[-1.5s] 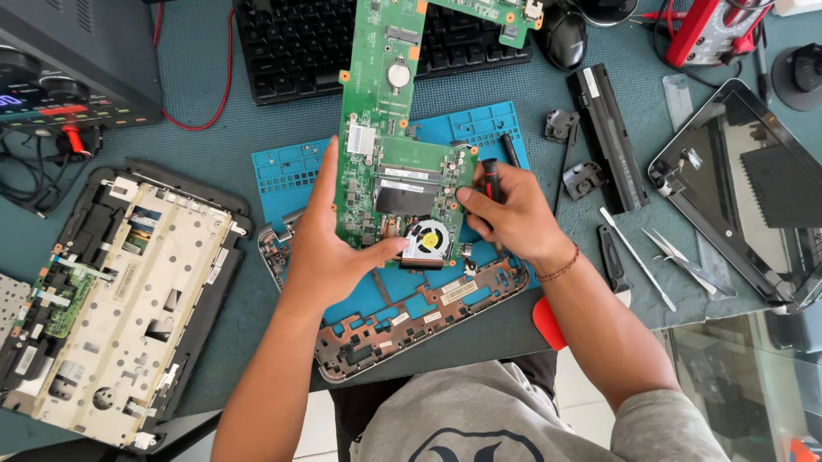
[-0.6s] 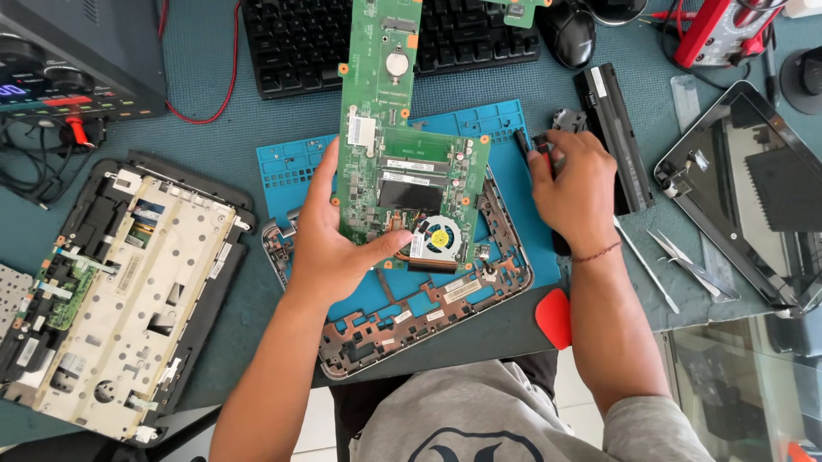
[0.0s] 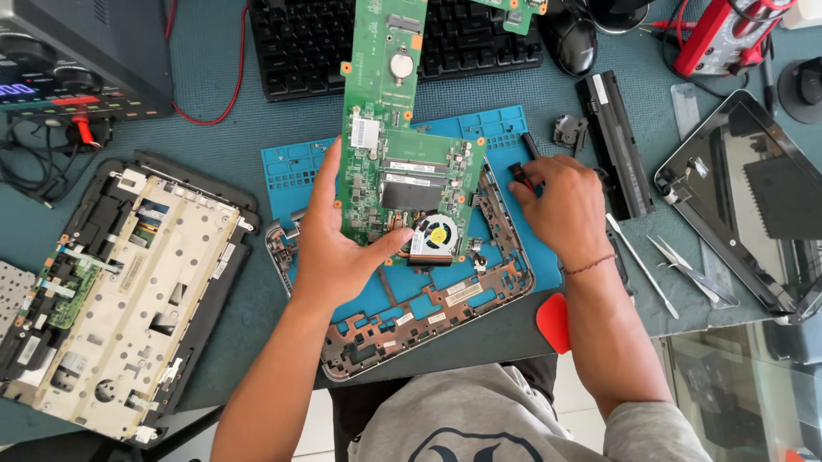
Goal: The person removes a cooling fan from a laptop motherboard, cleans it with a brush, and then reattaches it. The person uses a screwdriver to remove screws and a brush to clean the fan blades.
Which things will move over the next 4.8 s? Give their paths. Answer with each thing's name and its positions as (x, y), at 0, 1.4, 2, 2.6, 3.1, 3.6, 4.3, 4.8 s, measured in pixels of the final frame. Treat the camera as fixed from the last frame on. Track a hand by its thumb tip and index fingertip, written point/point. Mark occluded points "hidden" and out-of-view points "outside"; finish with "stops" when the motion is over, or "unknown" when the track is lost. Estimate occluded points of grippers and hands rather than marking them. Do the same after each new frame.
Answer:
green laptop motherboard with fan: (393, 140) (443, 142) (437, 135) (430, 131) (449, 147) (473, 154) (475, 154) (448, 136)
left hand: (414, 238)/(334, 147) (425, 235)/(382, 178) (422, 237)/(381, 179) (419, 238)/(382, 173) (417, 238)/(397, 186) (419, 242)/(412, 198) (419, 239)/(411, 194) (411, 231)/(395, 183)
right hand: (518, 186)/(527, 171) (432, 229)/(438, 222) (432, 222)/(433, 224) (432, 221)/(433, 225) (435, 222)/(431, 229) (441, 219)/(439, 229) (441, 217)/(442, 227) (444, 217)/(448, 232)

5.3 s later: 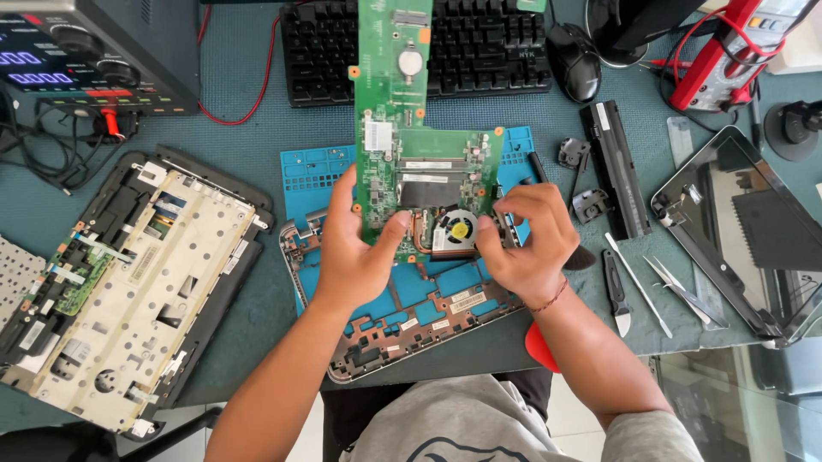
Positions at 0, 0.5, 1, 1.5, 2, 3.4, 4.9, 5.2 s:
green laptop motherboard with fan: (405, 141) (398, 139) (383, 130) (409, 147) (399, 147) (379, 137) (392, 156) (395, 152)
left hand: (398, 219)/(356, 168) (392, 220)/(352, 167) (394, 219)/(354, 168) (408, 216)/(366, 162) (411, 235)/(354, 175) (399, 230)/(338, 173) (407, 239)/(344, 178) (410, 234)/(353, 177)
right hand: (482, 212)/(496, 210) (491, 199)/(514, 178) (455, 254)/(458, 212) (433, 250)/(432, 215) (457, 251)/(468, 205) (527, 173)/(522, 159) (469, 235)/(465, 224) (558, 202)/(573, 190)

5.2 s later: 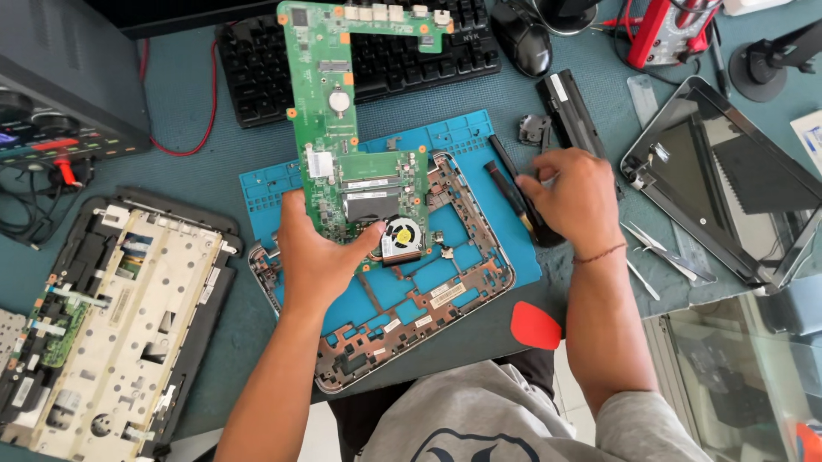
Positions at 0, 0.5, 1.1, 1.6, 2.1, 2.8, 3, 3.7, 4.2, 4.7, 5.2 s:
black and red screwdriver: (510, 195) (523, 186) (495, 163) (219, 243) (260, 232) (257, 262) (263, 273) (113, 419) (153, 381) (120, 388) hidden
right hand: (522, 182)/(535, 167) (497, 195)/(507, 184) (532, 162)/(523, 154) (419, 217)/(423, 199) (415, 220)/(420, 206) (404, 235)/(408, 221) (396, 240)/(404, 229) (394, 249)/(402, 226) (409, 240)/(416, 229) (414, 234)/(403, 235) (392, 233)/(403, 220)

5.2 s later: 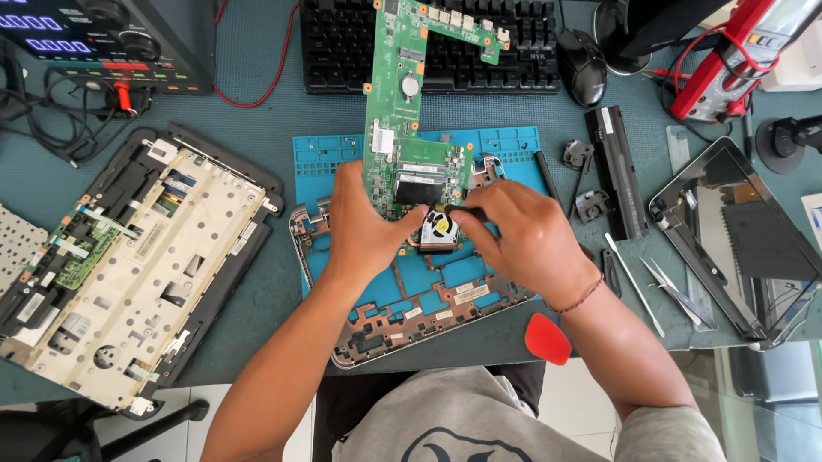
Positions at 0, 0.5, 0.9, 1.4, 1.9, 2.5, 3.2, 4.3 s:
black and red screwdriver: (465, 213) (465, 215) (464, 218) (467, 217) (475, 217) (473, 218) (476, 217) (492, 192)
left hand: (419, 214)/(362, 157) (419, 213)/(362, 158) (420, 211)/(362, 157) (419, 212)/(362, 156) (420, 213)/(364, 158) (419, 212)/(362, 157) (420, 212)/(363, 158) (417, 211)/(352, 172)
right hand: (454, 216)/(467, 205) (458, 217)/(460, 209) (455, 223)/(456, 217) (463, 222)/(460, 212) (467, 214)/(476, 213) (465, 217)/(474, 212) (463, 212)/(470, 209) (505, 175)/(506, 181)

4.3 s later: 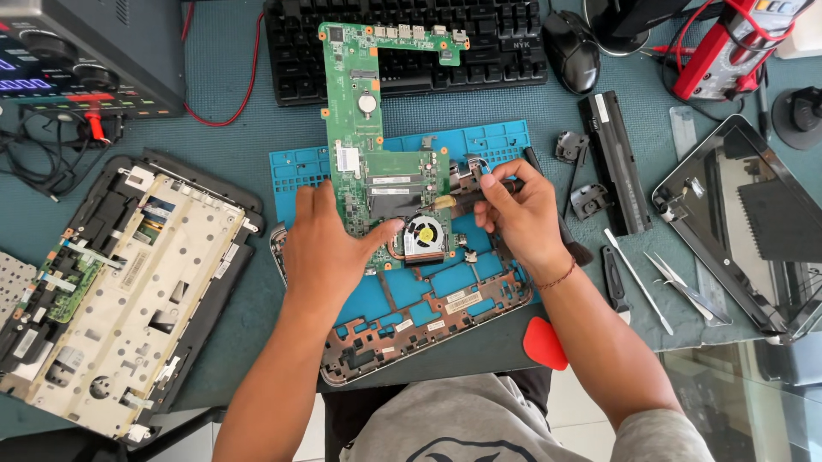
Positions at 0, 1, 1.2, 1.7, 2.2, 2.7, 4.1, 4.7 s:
black and red screwdriver: (475, 195) (469, 197) (468, 203) (464, 204) (465, 214) (498, 226) (488, 249) (470, 261)
left hand: (396, 221)/(328, 185) (398, 224)/(374, 182) (404, 226)/(410, 215) (401, 223)/(409, 219) (408, 225)/(414, 227) (396, 219)/(323, 158) (403, 236)/(345, 180) (404, 235)/(345, 179)
right hand: (487, 177)/(490, 182) (481, 182)/(483, 188) (478, 187)/(482, 192) (467, 201)/(475, 195) (456, 212)/(464, 206) (494, 211)/(510, 205) (469, 239)/(485, 243) (468, 271)/(472, 278)

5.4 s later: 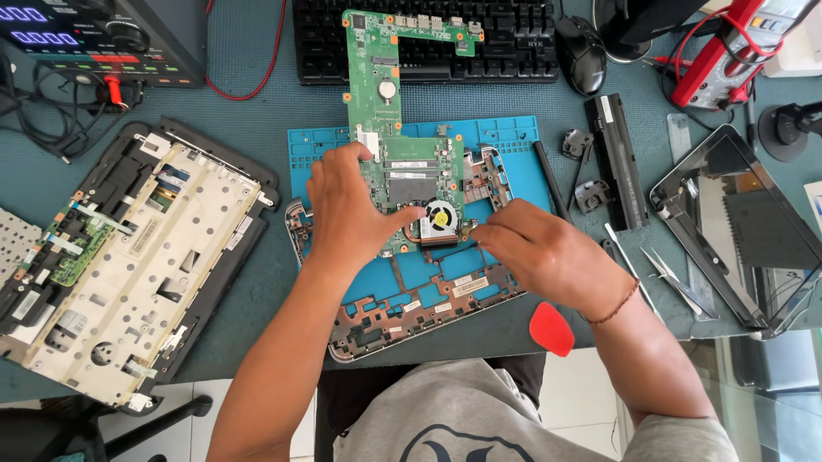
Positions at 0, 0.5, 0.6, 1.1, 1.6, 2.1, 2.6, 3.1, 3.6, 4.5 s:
black and red screwdriver: (485, 234) (483, 231) (490, 231) (494, 230) (492, 227) (492, 231) (498, 230) (497, 232) (492, 182) (482, 209)
left hand: (419, 211)/(367, 153) (422, 212)/(368, 153) (422, 212)/(367, 152) (423, 213)/(367, 153) (423, 211)/(367, 152) (425, 213)/(367, 152) (423, 212)/(367, 152) (422, 213)/(365, 153) (428, 211)/(398, 165) (444, 216)/(449, 218)
right hand: (482, 243)/(476, 240) (484, 236)/(474, 231) (486, 240)/(466, 241) (480, 233)/(488, 211) (493, 224)/(494, 215) (490, 236)/(482, 226) (489, 228)/(495, 218) (489, 231)/(478, 229) (500, 168)/(507, 165) (478, 190)/(488, 204)

